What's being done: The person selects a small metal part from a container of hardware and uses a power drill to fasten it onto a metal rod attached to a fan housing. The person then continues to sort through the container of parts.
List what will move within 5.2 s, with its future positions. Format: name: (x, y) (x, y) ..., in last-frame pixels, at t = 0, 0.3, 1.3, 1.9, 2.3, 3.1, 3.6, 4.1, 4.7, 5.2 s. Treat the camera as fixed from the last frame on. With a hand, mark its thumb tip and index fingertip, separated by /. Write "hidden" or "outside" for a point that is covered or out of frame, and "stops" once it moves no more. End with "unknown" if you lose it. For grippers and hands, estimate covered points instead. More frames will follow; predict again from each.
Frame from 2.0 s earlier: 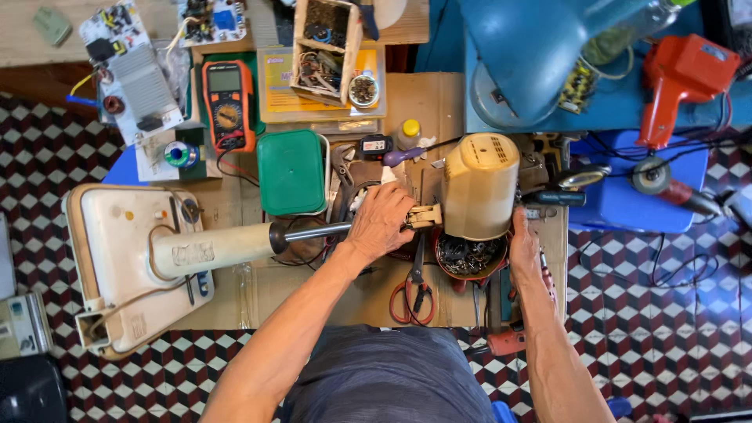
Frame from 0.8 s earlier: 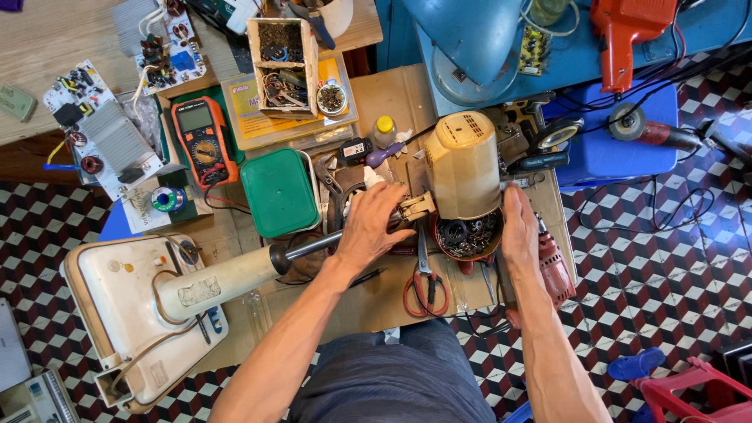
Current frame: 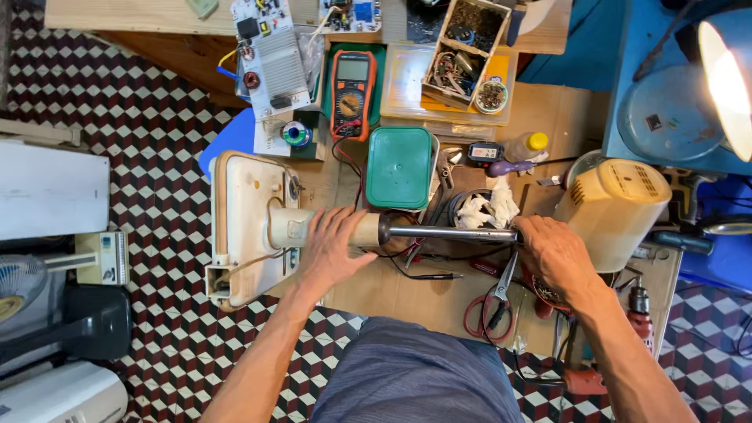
cream pedestal fan body with metal rod and motor housing: (385, 229) (380, 232) (376, 235) (391, 223) (399, 219) (394, 218) (390, 216) (390, 214) (390, 215) (406, 214)
left hand: (372, 254)/(360, 212) (381, 250)/(373, 211) (273, 215)/(219, 201) (529, 249)/(538, 215) (530, 242)/(541, 214) (504, 235)/(503, 220) (499, 232)/(499, 218) (500, 231)/(504, 216) (503, 227)/(506, 213) (516, 226)/(523, 213)
right hand: (526, 249)/(518, 226) (514, 253)/(509, 226) (519, 260)/(514, 222) (598, 291)/(615, 275) (604, 310)/(618, 296) (606, 352)/(616, 341) (580, 358)/(588, 349) (552, 355)/(561, 346) (525, 364)/(532, 355) (512, 365)/(518, 356)

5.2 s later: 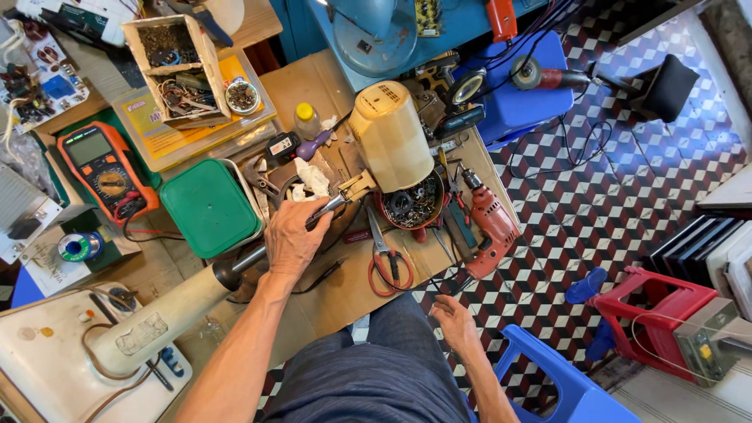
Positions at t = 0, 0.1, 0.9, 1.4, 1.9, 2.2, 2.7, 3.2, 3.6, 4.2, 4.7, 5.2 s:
cream pedestal fan body with metal rod and motor housing: (227, 275) (227, 273) (223, 272) (223, 273) (227, 274) (236, 271) (232, 254) (236, 251) (229, 253) (228, 252) (228, 258) (233, 261)
left hand: (329, 215)/(326, 202) (330, 215)/(327, 202) (325, 218)/(322, 206) (325, 218)/(319, 205) (327, 215)/(321, 202) (338, 214)/(331, 202) (325, 208)/(330, 184) (346, 196)/(337, 179) (344, 194)/(339, 176) (345, 193)/(337, 175) (345, 195)/(337, 179) (345, 199)/(339, 184)
right hand: (435, 309)/(437, 298) (433, 310)/(435, 297) (435, 302)/(436, 290) (439, 302)/(439, 291) (435, 302)/(436, 292) (426, 303)/(426, 294) (427, 333)/(426, 323) (423, 338)/(423, 328) (421, 339)/(422, 328) (422, 335)/(423, 324) (421, 332)/(422, 321) (418, 325)/(420, 313)

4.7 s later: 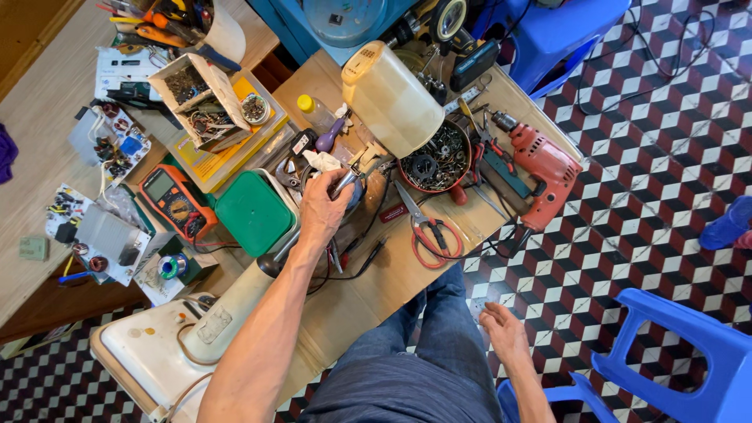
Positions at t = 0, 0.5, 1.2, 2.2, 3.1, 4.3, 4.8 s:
left hand: (353, 186)/(344, 173) (353, 190)/(346, 177) (348, 193)/(343, 176) (352, 192)/(343, 183) (431, 231)/(428, 226) (416, 219)/(410, 219) (412, 206)/(398, 202)
right hand: (484, 314)/(486, 303) (478, 307)/(482, 295) (476, 302)/(479, 288) (469, 296)/(472, 282) (544, 217)/(541, 209) (517, 200)/(522, 192) (424, 183)/(421, 166)

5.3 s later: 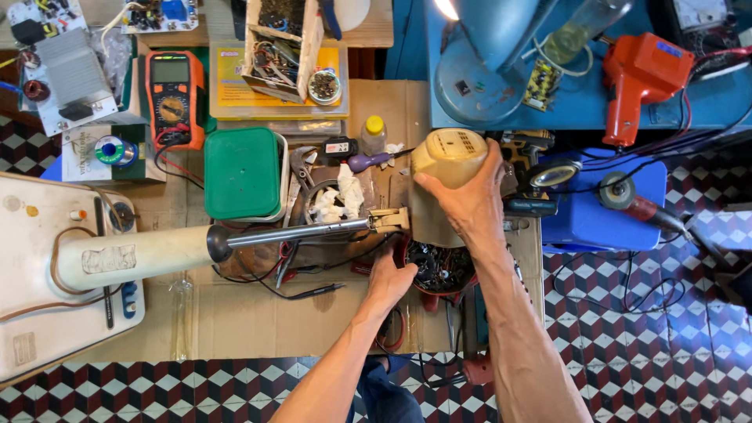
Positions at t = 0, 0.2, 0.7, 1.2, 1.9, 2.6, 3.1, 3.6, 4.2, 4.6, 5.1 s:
round red container of screws and hardware: (442, 263) (446, 262) (448, 255) (437, 267) (428, 289) (365, 298) (359, 300) (343, 300) stops
left hand: (412, 265)/(400, 243) (412, 257)/(398, 242) (414, 250)/(405, 243) (409, 276)/(401, 264) (397, 304)/(389, 289) (339, 324)/(334, 309) (331, 318)/(326, 299) (372, 307)/(365, 289) (420, 254)/(402, 242) stops
right hand: (419, 180)/(496, 139) (429, 190)/(486, 138) (437, 183)/(469, 132) (431, 178)/(465, 123) (428, 170)/(467, 113) (433, 176)/(460, 124) (437, 176)/(465, 124) stops

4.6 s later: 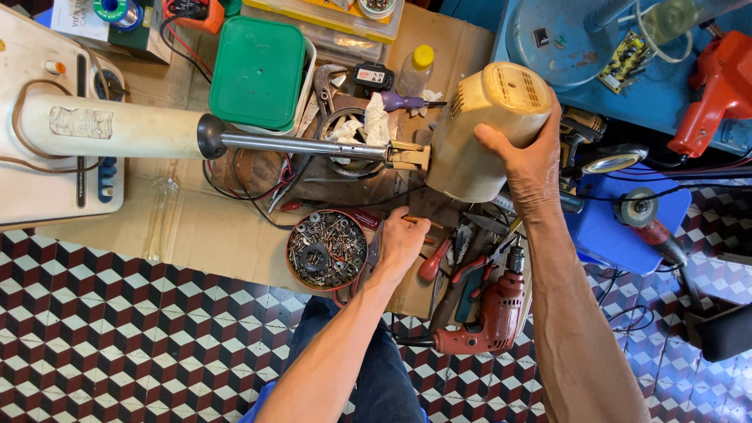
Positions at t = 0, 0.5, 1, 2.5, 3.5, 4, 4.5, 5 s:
cream pedestal fan body with metal rod and motor housing: (211, 136) (216, 140) (198, 123) stops
black plastic ring part: (311, 258) (311, 258) (311, 258) (289, 250) (277, 237) (256, 221) (231, 222) (235, 218)
left hand: (425, 222)/(407, 209) (420, 222)/(406, 204) (263, 277)/(261, 258) (285, 254)/(301, 241) (278, 251)/(289, 236) (262, 231)/(267, 221) (234, 229)/(234, 217) (242, 232)/(242, 204)
right hand: (481, 133)/(528, 83) (478, 134)/(529, 81) (473, 198)/(516, 170) (334, 267)/(345, 256) (333, 252)/(343, 243) (310, 238)/(325, 235) (319, 246)/(330, 241) (301, 254)/(316, 250)

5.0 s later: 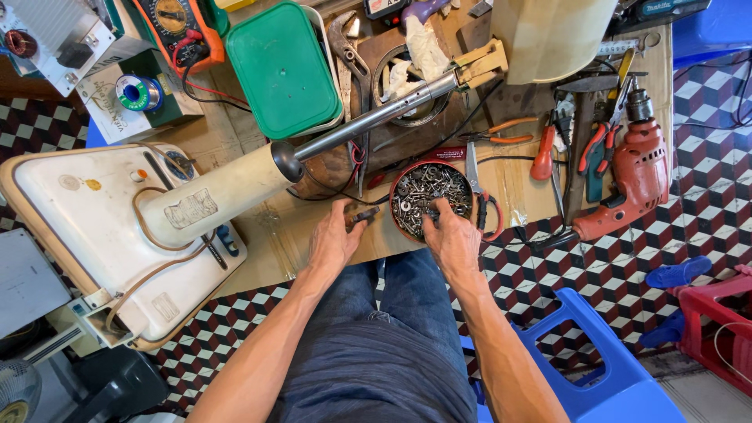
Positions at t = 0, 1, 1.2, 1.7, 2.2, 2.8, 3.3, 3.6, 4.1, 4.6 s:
left hand: (364, 223)/(348, 200) (399, 238)/(394, 208) (398, 238)/(395, 208) (396, 236)/(395, 205) (397, 240)/(398, 203) (434, 217)/(437, 203) (430, 185)/(427, 179) (408, 191)/(408, 189) (399, 195)/(400, 192) (395, 193)/(398, 189)
right hand: (425, 215)/(435, 205) (412, 220)/(429, 207) (416, 218)/(433, 208) (441, 199)/(447, 200) (419, 197)/(424, 195) (448, 204)/(449, 212) (459, 200)/(452, 200) (433, 220)/(438, 213) (429, 209)/(441, 203) (430, 200)/(442, 196)

